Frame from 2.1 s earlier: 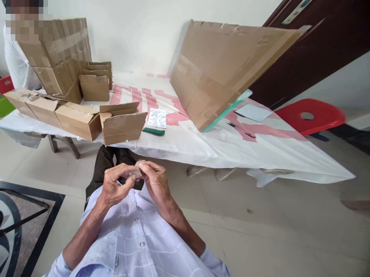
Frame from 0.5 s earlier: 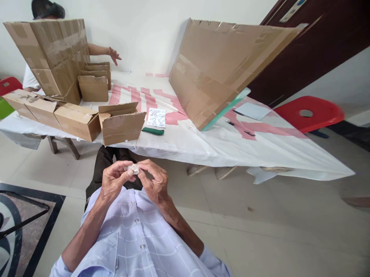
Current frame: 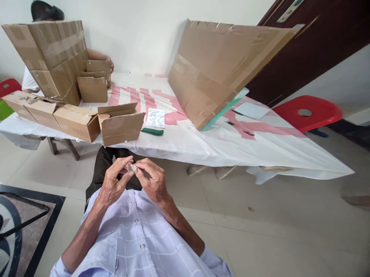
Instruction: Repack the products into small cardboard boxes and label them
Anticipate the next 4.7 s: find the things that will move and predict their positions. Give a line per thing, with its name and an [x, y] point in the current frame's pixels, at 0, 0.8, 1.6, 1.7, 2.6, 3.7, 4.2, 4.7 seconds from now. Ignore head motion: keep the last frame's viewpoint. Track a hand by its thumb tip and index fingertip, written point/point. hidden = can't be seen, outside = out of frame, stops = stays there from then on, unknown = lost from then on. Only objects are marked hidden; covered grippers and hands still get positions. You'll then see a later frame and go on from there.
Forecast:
crumpled clear tape wad: [131, 168] [127, 167] [131, 165] [130, 166] [124, 169] [175, 112] stops
small cardboard box with raised flaps: [120, 126] [120, 126] [120, 126] [120, 126] [120, 126] [120, 126] [123, 124] [132, 128]
left hand: [134, 171]/[134, 160] [126, 167]/[127, 162] [129, 169]/[128, 169] [129, 169]/[128, 170] [129, 165]/[128, 169] [129, 148]/[131, 147] [109, 128]/[103, 122] [111, 116]/[116, 122]
right hand: [136, 167]/[132, 171] [129, 168]/[126, 172] [132, 165]/[130, 168] [131, 165]/[130, 168] [127, 164]/[126, 170] [193, 118]/[191, 121] [150, 111]/[147, 114] [144, 124]/[140, 125]

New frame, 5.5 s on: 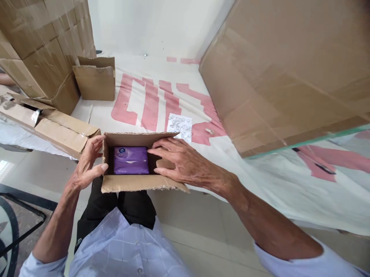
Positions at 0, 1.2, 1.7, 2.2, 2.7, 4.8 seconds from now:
small cardboard box with raised flaps: [139, 163] [155, 157] [137, 155] [128, 151] [138, 157] [134, 158]
purple tissue pack: [131, 161] hidden [131, 157] [128, 153] [133, 161] [129, 158]
green utility knife: [177, 154] [177, 154] [177, 154] [177, 154] [182, 144] [196, 172]
right hand: [157, 164]/[147, 155] [179, 151]/[166, 146] [194, 139]/[188, 131] [189, 163]/[190, 153] [186, 149]/[183, 149] [140, 158]/[125, 145]

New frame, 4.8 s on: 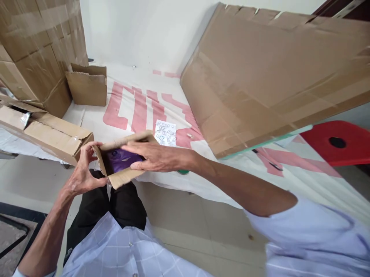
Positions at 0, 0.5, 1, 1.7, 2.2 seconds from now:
small cardboard box with raised flaps: [126, 160] [126, 159] [129, 163] [134, 161] [134, 161]
purple tissue pack: [123, 160] [123, 160] [122, 161] [139, 126] [102, 78]
left hand: [108, 177]/[100, 145] [112, 180]/[103, 144] [112, 180]/[102, 141] [113, 157]/[90, 100] [98, 76]/[94, 91]
right hand: [132, 160]/[117, 148] [130, 161]/[133, 167] [130, 153]/[128, 157] [140, 101]/[145, 109] [118, 74]/[117, 83]

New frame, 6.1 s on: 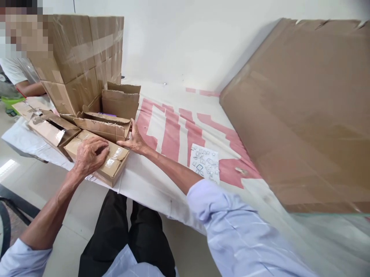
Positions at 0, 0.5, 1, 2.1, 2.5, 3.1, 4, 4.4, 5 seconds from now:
small taped cardboard box: [98, 157] [100, 152] [124, 163] [177, 191] [168, 196] [176, 196] [178, 200] [178, 202] [184, 207]
small white label sticker: hidden hidden hidden [150, 183] [146, 189] [167, 187] [170, 186] [170, 188] [175, 190]
left hand: [109, 148]/[111, 150] [112, 176]/[111, 160] [111, 177]/[112, 149] [169, 229]/[156, 163] [167, 220]/[158, 166] [187, 228]/[165, 158] [189, 219]/[174, 162] [189, 220]/[175, 164] [188, 221]/[179, 166]

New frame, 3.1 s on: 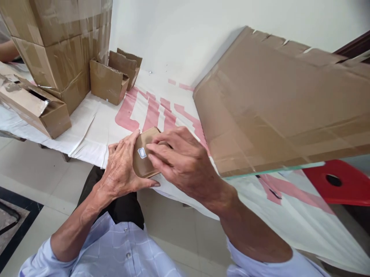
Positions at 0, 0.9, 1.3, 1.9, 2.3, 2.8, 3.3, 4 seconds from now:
small taped cardboard box: [147, 154] [149, 156] [148, 157] [151, 159] [153, 160] [154, 160] [155, 161] [156, 155]
small white label sticker: [142, 153] [145, 153] [144, 154] [148, 155] [148, 156] [150, 156] [150, 157] [168, 156]
left hand: [154, 184]/[142, 128] [156, 178]/[149, 132] [156, 178]/[149, 133] [156, 179]/[152, 134] [157, 181]/[154, 135] [157, 180]/[155, 137] [157, 180]/[156, 136] [151, 178]/[149, 135]
right hand: [154, 151]/[146, 152] [150, 147]/[144, 151] [150, 148]/[143, 151] [152, 149]/[147, 152] [156, 146]/[148, 150] [154, 146]/[148, 149] [161, 149]/[150, 152] [175, 151]/[175, 159]

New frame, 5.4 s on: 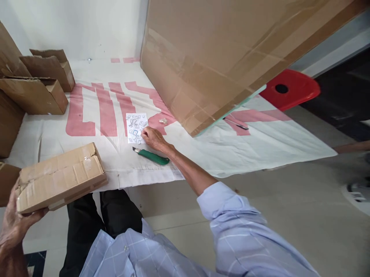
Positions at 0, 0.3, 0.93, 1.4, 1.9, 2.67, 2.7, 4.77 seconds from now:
green utility knife: [153, 157] [153, 157] [153, 157] [155, 145] [116, 175] [143, 161] [143, 161] hidden
small taped cardboard box: [61, 178] [78, 178] [94, 177] [97, 180] [97, 186] [93, 192] [94, 191] [90, 192]
left hand: [50, 200]/[24, 174] [62, 198]/[43, 171] [77, 207]/[53, 177] [79, 211]/[65, 185] [84, 215]/[65, 181] [74, 223]/[63, 205] [74, 223]/[64, 205] [74, 224]/[64, 201]
right hand: [144, 135]/[142, 137] [142, 136]/[142, 137] [145, 140]/[144, 143] [152, 152]/[154, 153] [106, 189]/[103, 188] [134, 174]/[144, 177] [134, 175]/[143, 178] unknown

